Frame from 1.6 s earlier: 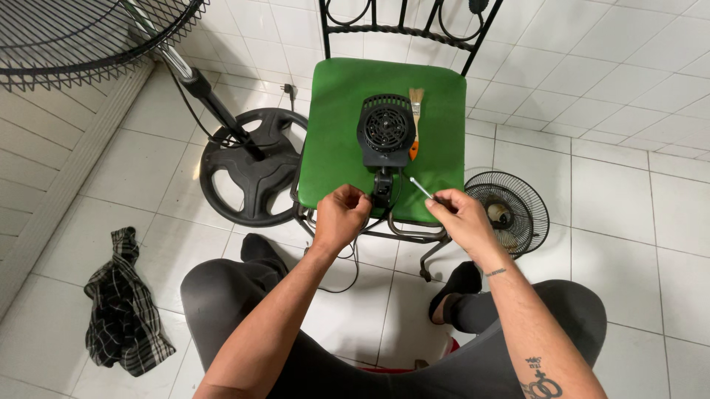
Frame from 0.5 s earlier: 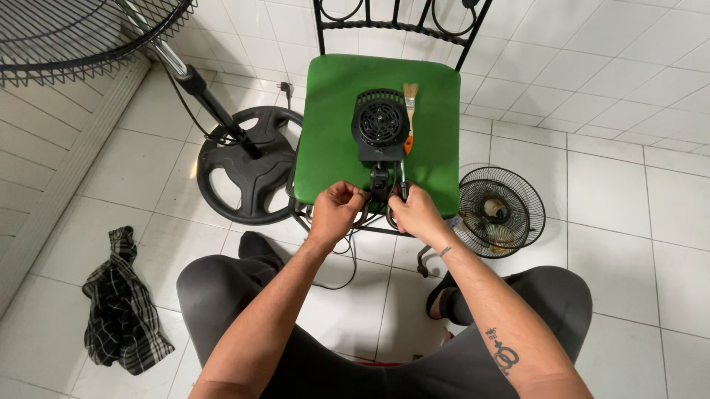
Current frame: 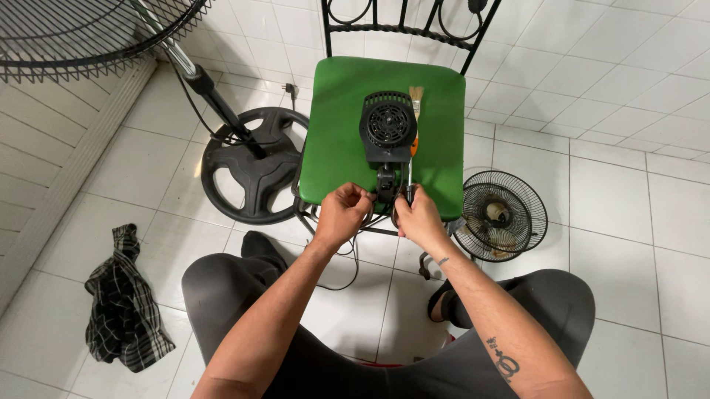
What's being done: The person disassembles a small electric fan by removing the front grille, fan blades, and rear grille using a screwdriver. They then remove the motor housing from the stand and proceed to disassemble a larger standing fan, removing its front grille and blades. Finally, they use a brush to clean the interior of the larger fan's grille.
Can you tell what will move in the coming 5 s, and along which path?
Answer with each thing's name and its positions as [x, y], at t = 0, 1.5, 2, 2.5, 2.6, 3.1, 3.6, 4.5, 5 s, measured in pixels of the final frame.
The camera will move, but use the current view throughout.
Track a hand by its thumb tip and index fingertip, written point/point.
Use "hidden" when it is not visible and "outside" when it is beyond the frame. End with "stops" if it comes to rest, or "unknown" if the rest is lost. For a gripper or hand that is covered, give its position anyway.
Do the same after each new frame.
black fan motor housing: [388, 127] [389, 122] [387, 123] [384, 121] [384, 121] [391, 109] [392, 108] [387, 115] [383, 120]
black-handled screwdriver: [409, 185] [417, 180] [428, 176] [429, 159] [428, 158] [426, 125] [424, 113] [423, 125] [418, 134]
silver bolt: hidden hidden [402, 185] [415, 161] [415, 160] hidden hidden hidden hidden
left hand: [368, 195]/[369, 201] [376, 201]/[369, 199] [375, 197]/[368, 197] [366, 185]/[361, 186] [365, 183]/[361, 186] [373, 144]/[374, 150] [374, 139]/[375, 143] [360, 228]/[356, 227] [362, 221]/[359, 214]
right hand: [397, 197]/[400, 198] [401, 189]/[401, 194] [413, 183]/[411, 191] [419, 166]/[427, 170] [418, 167]/[428, 170] [401, 135]/[418, 148] [402, 116]/[408, 127] [399, 126]/[399, 134] [392, 149]/[401, 153]

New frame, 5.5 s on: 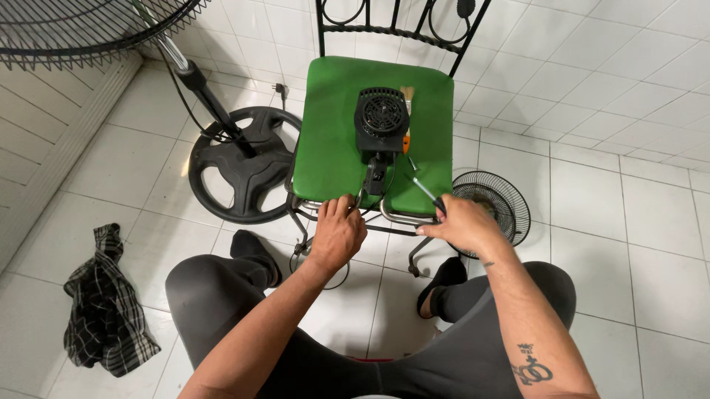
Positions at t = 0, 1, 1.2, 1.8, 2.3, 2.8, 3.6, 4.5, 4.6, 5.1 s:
black fan motor housing: [382, 121] [382, 121] [382, 121] [382, 121] [388, 115] [385, 128] [367, 108] [381, 119] [383, 120] [366, 117]
black-handled screwdriver: [433, 197] [443, 176] [434, 167] [447, 132] [439, 134] [438, 134] [399, 117] [424, 128] [429, 123] [437, 124]
chrome tube fan stand: [385, 215] [393, 227] stops
small metal nut: hidden hidden hidden [418, 142] hidden hidden hidden [428, 166] stops
left hand: [360, 219]/[357, 213] [364, 207]/[361, 203] [384, 174]/[381, 174] [418, 143]/[413, 141] [405, 143]/[400, 116] [388, 144]/[349, 121] [371, 115]/[350, 90] [392, 153]/[353, 88] [394, 152]/[360, 90] [366, 119]/[353, 86]
right hand: [418, 232]/[445, 219] [425, 185]/[449, 201] [410, 176]/[410, 173] [428, 141]/[427, 141] [427, 142]/[424, 147] [424, 133]/[425, 148] [391, 116]/[390, 126] [429, 135]/[423, 120] [435, 134]/[431, 120] [444, 135]/[447, 125]

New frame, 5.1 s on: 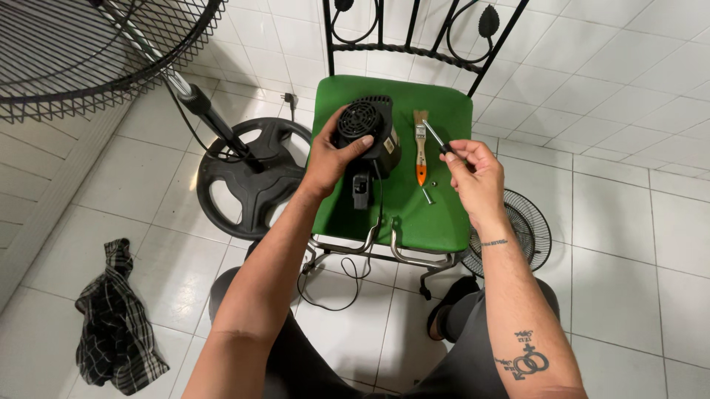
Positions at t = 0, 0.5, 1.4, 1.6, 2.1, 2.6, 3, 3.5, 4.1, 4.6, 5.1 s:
black fan motor housing: [368, 135] [379, 138] [373, 154] stops
black-handled screwdriver: [440, 143] [434, 146] [432, 155] [423, 174] [407, 205] [407, 205] [407, 205] [407, 205] hidden hidden hidden
large black front fan grille: [91, 47] [91, 47] [91, 47] [91, 47] [91, 47] [91, 47] [91, 47] [91, 47] outside outside outside
left hand: [369, 140]/[355, 106] [354, 121]/[346, 120] [326, 156]/[313, 144] [330, 173]/[318, 160] [330, 205]/[321, 190] [261, 269]/[249, 250] [193, 271]/[181, 250] outside outside outside outside
right hand: [448, 156]/[451, 145] [440, 162]/[441, 147] [434, 177]/[441, 157] [420, 183]/[426, 168] [438, 179]/[440, 170] [427, 180]/[426, 163] [406, 167]/[406, 147] outside outside outside outside

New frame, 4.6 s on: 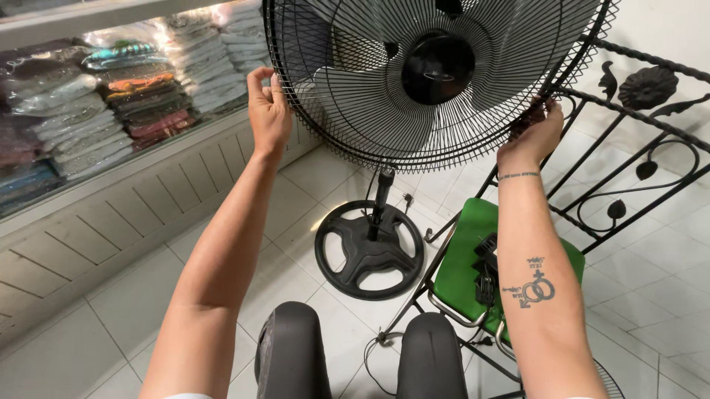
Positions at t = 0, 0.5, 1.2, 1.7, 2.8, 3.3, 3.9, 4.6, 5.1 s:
large black front fan grille: [438, 69] [482, 79] [439, 227] [481, 294] [274, 270] [265, 279] [267, 278] [277, 290] [277, 290]
grey three-blade fan propeller: [408, 55] [408, 55] [408, 55] [408, 55] [408, 55] [408, 55] [408, 55] [408, 55] [431, 47]
left hand: [276, 73]/[276, 70] [269, 52]/[290, 62] [290, 165]/[292, 157] [349, 187]/[361, 171] [190, 263]/[182, 260] [207, 272]/[191, 272] [226, 281]/[206, 271] [315, 206]/[315, 189] [405, 108]/[425, 60]
right hand: [555, 102]/[540, 96] [626, 108]/[612, 95] [608, 207]/[553, 197] [650, 300]/[617, 285] [361, 249]/[360, 234] [334, 269]/[339, 257] [325, 265]/[333, 254] [371, 203]/[372, 195] [429, 82]/[453, 58]

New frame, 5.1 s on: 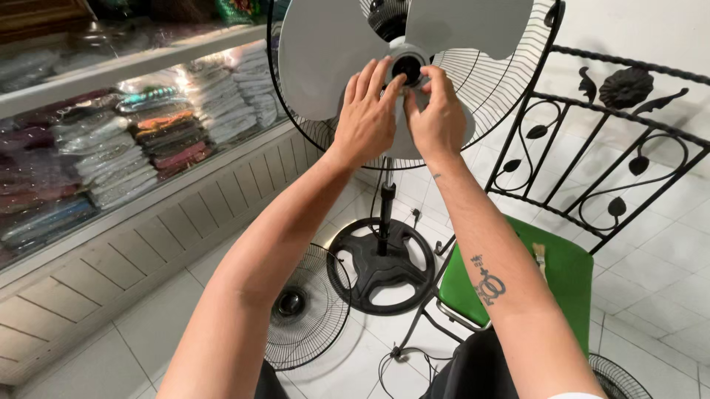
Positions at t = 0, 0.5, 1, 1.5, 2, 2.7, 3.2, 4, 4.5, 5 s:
left hand: [388, 115]/[399, 73] [384, 81]/[393, 36] [382, 127]/[375, 112] [373, 103]/[383, 53] [370, 106]/[381, 79] [369, 102]/[396, 50] [365, 104]/[390, 51] [379, 100]/[395, 61] [372, 109]/[383, 61] [379, 98]/[393, 57]
right hand: [406, 91]/[423, 70] [392, 84]/[412, 72] [413, 54]/[426, 66] [406, 67]/[426, 68] [395, 72]/[425, 57] [408, 80]/[423, 95] [405, 76]/[426, 75] [407, 71]/[422, 92] [407, 74]/[423, 89] [408, 72]/[428, 72]

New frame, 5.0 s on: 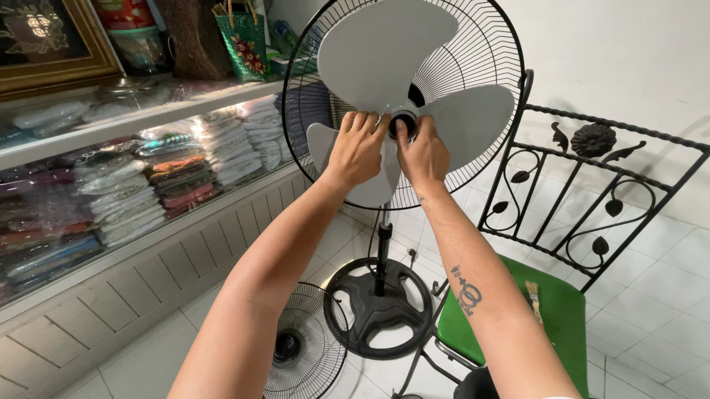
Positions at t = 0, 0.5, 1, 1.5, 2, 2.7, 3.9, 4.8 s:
left hand: [375, 146]/[386, 113] [378, 137]/[384, 102] [371, 146]/[379, 109] [373, 136]/[384, 111] [373, 136]/[386, 105] [374, 146]/[391, 110] [361, 158]/[370, 120] [396, 140]/[389, 111]
right hand: [400, 124]/[417, 124] [389, 129]/[410, 112] [393, 132]/[421, 120] [389, 124]/[416, 117] [390, 136]/[408, 119] [399, 124]/[413, 139] [398, 122]/[417, 128] [405, 123]/[409, 134]

